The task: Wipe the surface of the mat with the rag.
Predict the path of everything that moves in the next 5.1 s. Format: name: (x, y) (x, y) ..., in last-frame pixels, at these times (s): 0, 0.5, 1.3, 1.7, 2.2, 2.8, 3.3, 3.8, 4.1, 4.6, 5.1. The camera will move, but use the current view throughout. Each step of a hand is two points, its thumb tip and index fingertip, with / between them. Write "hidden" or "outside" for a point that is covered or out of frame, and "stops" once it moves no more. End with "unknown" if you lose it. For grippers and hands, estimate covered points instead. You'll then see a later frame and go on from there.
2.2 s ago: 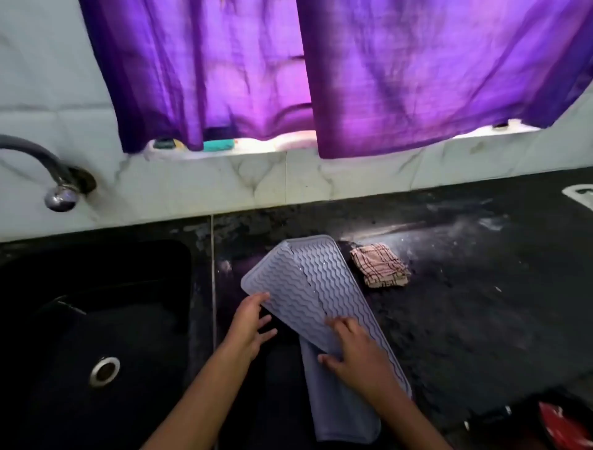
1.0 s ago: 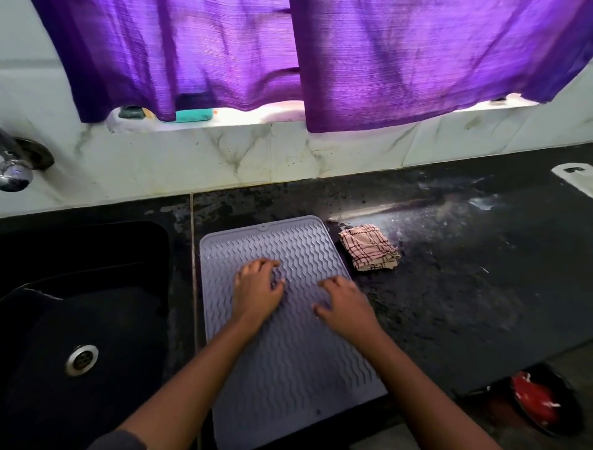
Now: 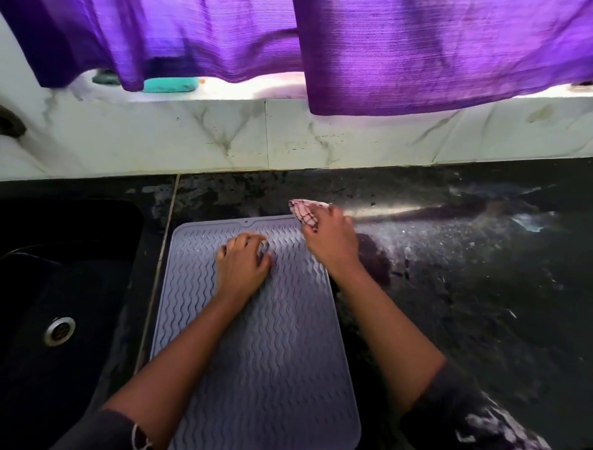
pink checkered rag: (309, 214) (297, 237) (298, 253) (296, 232) (296, 232) (295, 238) (300, 269) (303, 299) (303, 285) (299, 283) (307, 335)
left hand: (268, 250)/(263, 234) (264, 240)/(256, 218) (263, 241)/(255, 219) (263, 239)/(255, 219) (263, 239)/(256, 219) (263, 239)/(255, 219) (263, 240)/(256, 220) (263, 240)/(256, 220) (263, 240)/(255, 220) (269, 298)/(258, 268) (269, 304)/(258, 274)
right hand: (306, 222)/(317, 202) (291, 242)/(301, 235) (285, 271)/(297, 247) (282, 247)/(293, 220) (278, 246)/(289, 222) (280, 253)/(292, 229) (288, 279)/(297, 255) (291, 301)/(297, 278) (288, 314)/(299, 287) (282, 298)/(293, 265) (294, 338)/(300, 308)

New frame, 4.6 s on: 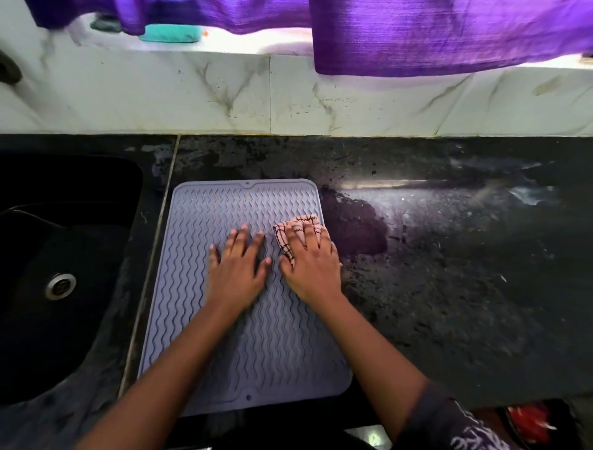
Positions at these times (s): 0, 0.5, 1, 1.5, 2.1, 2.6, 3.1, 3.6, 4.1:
pink checkered rag: (299, 235) (307, 278) (311, 303) (304, 282) (311, 311) (307, 300) (312, 317) (327, 385) (347, 404)
right hand: (282, 255)/(293, 224) (293, 290)/(299, 263) (293, 341)/(304, 308) (286, 299)/(298, 266) (294, 330)/(302, 295) (290, 323)/(301, 290) (299, 337)/(305, 304) (312, 400)/(322, 363) (332, 424)/(340, 389)

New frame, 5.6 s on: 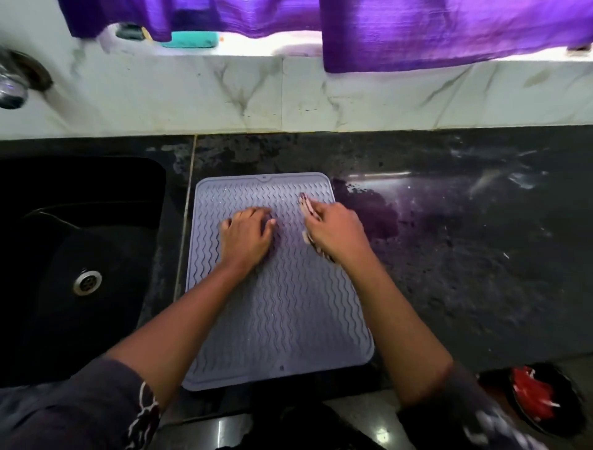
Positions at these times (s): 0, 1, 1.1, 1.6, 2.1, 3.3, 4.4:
pink checkered rag: (309, 221) (284, 181) (282, 182) (281, 181) (286, 216) (291, 242) (290, 242)
left hand: (271, 217)/(267, 205) (254, 199)/(246, 181) (254, 199)/(246, 181) (254, 199)/(246, 181) (252, 200)/(245, 181) (252, 202)/(246, 183) (253, 242)/(246, 216)
right hand: (308, 210)/(309, 202) (269, 192)/(279, 172) (268, 196)/(280, 175) (267, 196)/(276, 176) (273, 222)/(282, 204) (276, 249)/(284, 232) (275, 255)/(285, 233)

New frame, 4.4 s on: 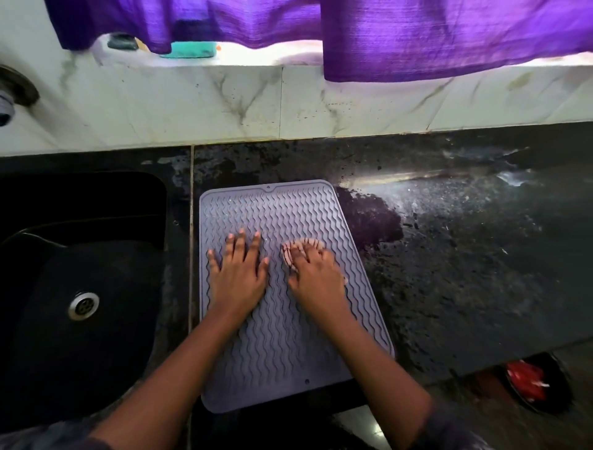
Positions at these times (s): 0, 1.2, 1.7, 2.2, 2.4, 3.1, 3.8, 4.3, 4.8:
pink checkered rag: (303, 252) (309, 285) (305, 265) (309, 266) (318, 303) (319, 331) (330, 333) (320, 368) (343, 381)
left hand: (265, 255)/(255, 228) (266, 256)/(255, 230) (264, 260)/(254, 234) (269, 287)/(257, 257) (269, 287)/(257, 256) (274, 296)/(259, 263) stops
right hand: (289, 266)/(297, 243) (293, 300)/(300, 276) (289, 276)/(295, 255) (295, 280)/(300, 257) (306, 315)/(308, 291) (313, 336)/(315, 315) (321, 353)/(326, 321) (325, 405)/(310, 368) (344, 416)/(332, 386)

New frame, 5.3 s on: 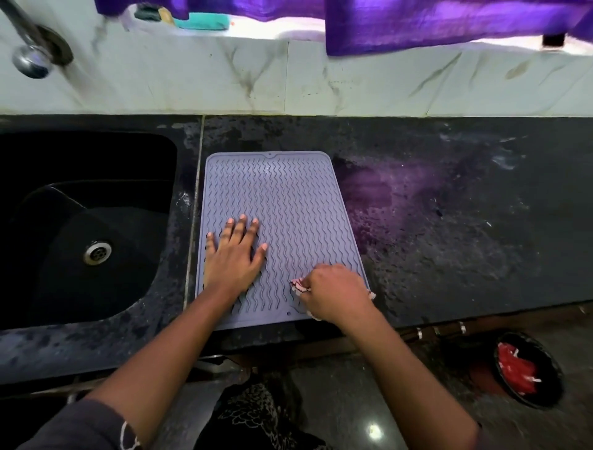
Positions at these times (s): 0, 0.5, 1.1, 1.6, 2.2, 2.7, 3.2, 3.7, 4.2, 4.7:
pink checkered rag: (306, 289) (280, 198) (258, 171) (263, 157) (259, 177) (256, 173) (258, 172) (251, 174) (251, 169) (256, 171)
left hand: (264, 242)/(253, 214) (237, 183)/(233, 169) (231, 172)/(222, 154) (249, 150)/(258, 148) (257, 164)/(241, 146) (248, 172)/(246, 169) (261, 205)/(259, 195) (221, 154)/(221, 144) (227, 161)/(228, 147) (223, 161)/(225, 146)
right hand: (298, 285)/(307, 274) (274, 190)/(278, 191) (242, 183)/(253, 163) (274, 147)/(253, 143) (269, 182)/(280, 165) (270, 171)/(273, 168) (268, 182)/(273, 175) (237, 197)/(243, 163) (244, 180)/(246, 154) (232, 177)/(247, 160)

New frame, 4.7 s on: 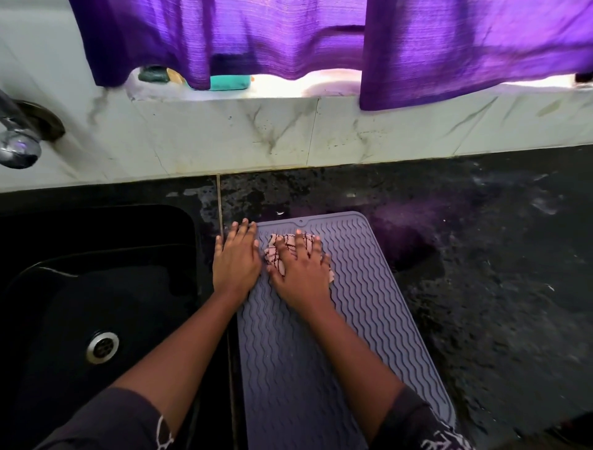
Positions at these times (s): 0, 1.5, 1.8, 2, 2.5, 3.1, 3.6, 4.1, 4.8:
pink checkered rag: (294, 252) (289, 258) (300, 289) (294, 291) (308, 318) (310, 338) (303, 315) (310, 333) (318, 361)
left hand: (253, 240)/(251, 219) (252, 240)/(251, 218) (252, 241)/(251, 219) (252, 241)/(251, 219) (251, 247)/(251, 224) (254, 299)/(247, 270) (256, 300)/(248, 273) (253, 325)/(244, 294) (253, 331)/(242, 299)
right hand: (268, 264)/(280, 236) (269, 269)/(281, 243) (280, 308)/(289, 274) (289, 298)/(295, 269) (296, 333)/(298, 300) (292, 360)/(292, 324) (284, 332)/(289, 298) (290, 352)/(295, 318) (296, 381)/(301, 342)

